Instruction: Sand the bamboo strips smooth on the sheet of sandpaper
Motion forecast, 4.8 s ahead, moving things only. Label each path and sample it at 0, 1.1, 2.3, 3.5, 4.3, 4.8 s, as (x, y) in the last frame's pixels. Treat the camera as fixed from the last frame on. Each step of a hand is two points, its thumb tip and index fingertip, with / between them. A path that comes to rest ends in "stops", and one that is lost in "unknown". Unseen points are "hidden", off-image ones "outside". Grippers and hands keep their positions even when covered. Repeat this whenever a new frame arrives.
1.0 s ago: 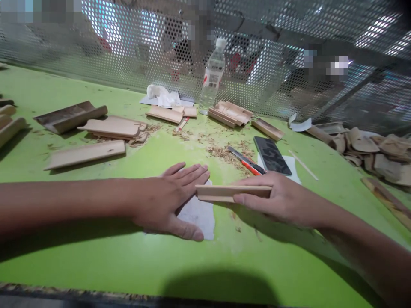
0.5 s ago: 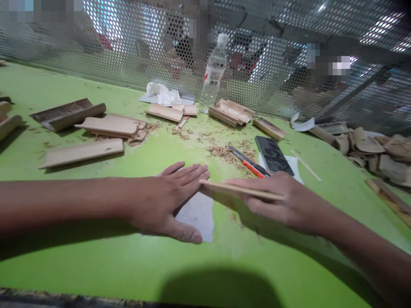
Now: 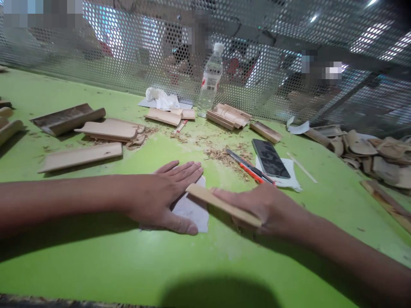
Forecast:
pale bamboo strip: (224, 205) (222, 198) (221, 207) (232, 196) (218, 222) (216, 218)
left hand: (200, 237)/(203, 172) (196, 235)/(200, 169) (194, 234)/(201, 170) (192, 235)/(205, 174) (196, 233)/(202, 171) (197, 229)/(200, 169)
right hand: (233, 220)/(207, 200) (227, 213)/(204, 198) (224, 209)/(221, 219) (234, 210)/(225, 215) (228, 220)/(206, 206) (227, 217)/(207, 202)

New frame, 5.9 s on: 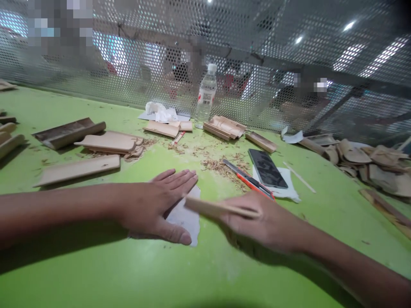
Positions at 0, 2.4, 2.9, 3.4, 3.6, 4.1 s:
pale bamboo strip: (222, 209) (217, 231) (218, 220) (218, 208) stops
left hand: (194, 245)/(199, 181) (196, 225)/(222, 210) (197, 222)/(222, 208) (201, 218)/(224, 204) (198, 219)/(222, 203) (197, 220)/(221, 204)
right hand: (220, 219)/(229, 232) (271, 175)/(268, 160) (271, 180)/(254, 165) (278, 162)/(268, 156) (277, 167)/(269, 154) (278, 168)/(268, 155)

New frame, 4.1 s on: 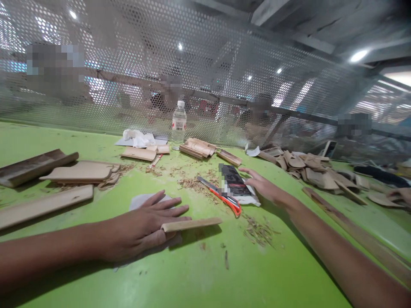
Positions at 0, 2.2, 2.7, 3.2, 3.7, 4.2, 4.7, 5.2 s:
pale bamboo strip: (191, 225) (189, 228) (190, 228) (187, 225) (182, 217) (193, 213) (190, 213) (187, 216)
white sandpaper sheet: (146, 225) (146, 225) (146, 225) (146, 225) (151, 222) (156, 228) stops
left hand: (174, 239)/(195, 219) (172, 245)/(194, 221) (172, 243)/(195, 219) (178, 239)/(194, 213) (154, 244)/(163, 199) (156, 255)/(167, 199) unknown
right hand: (243, 180)/(236, 169) (238, 182)/(231, 169) (238, 177)/(232, 169) (205, 224)/(204, 220) (189, 228)/(179, 220) (192, 227)/(177, 220) (186, 233)/(171, 229) (184, 235)/(167, 223)

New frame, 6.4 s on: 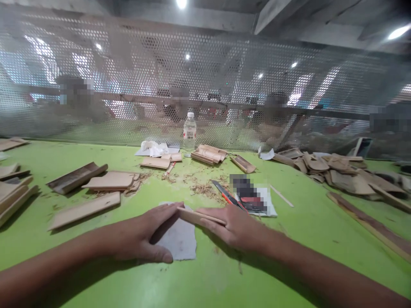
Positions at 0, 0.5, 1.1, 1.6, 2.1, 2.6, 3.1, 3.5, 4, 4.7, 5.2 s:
pale bamboo strip: (201, 218) (204, 217) (196, 228) (211, 273) (204, 288) (204, 291) (200, 299) outside outside (204, 291) (211, 270)
white sandpaper sheet: (174, 233) (174, 233) (174, 233) (163, 306) outside stops
left hand: (172, 264)/(181, 207) (173, 261)/(180, 194) (174, 258)/(182, 199) outside/(169, 251) outside/(172, 251) outside/(172, 250) outside/(172, 251) outside/(172, 253) outside/(174, 256) outside/(173, 248) outside/(173, 248)
right hand: (197, 237)/(185, 237) (199, 235)/(187, 227) (199, 241)/(185, 226) (201, 287)/(197, 265) (198, 302)/(187, 273) outside/(186, 281) outside/(179, 290) outside/(175, 297) outside outside/(188, 281) (204, 300)/(190, 274)

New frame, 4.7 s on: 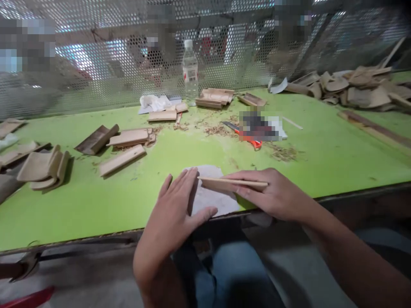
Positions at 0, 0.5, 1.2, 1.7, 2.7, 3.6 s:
pale bamboo strip: (232, 184) (236, 171) (244, 181) (246, 185) (248, 183) (250, 191)
left hand: (215, 206)/(201, 169) (216, 206)/(202, 169) (215, 205)/(201, 170) (215, 207)/(203, 172) (227, 211)/(216, 172) (227, 212)/(217, 173)
right hand: (233, 191)/(219, 183) (234, 186)/(219, 180) (241, 195)/(225, 185) (245, 190)/(231, 180) (250, 194)/(239, 197) (250, 196)/(247, 202)

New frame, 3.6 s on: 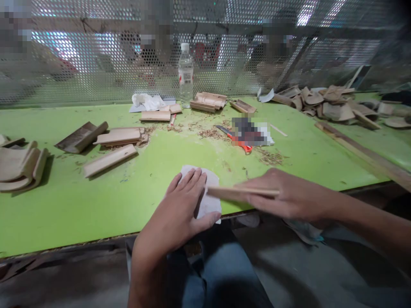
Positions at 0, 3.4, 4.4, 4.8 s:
pale bamboo strip: (243, 193) hidden (239, 203) (239, 211)

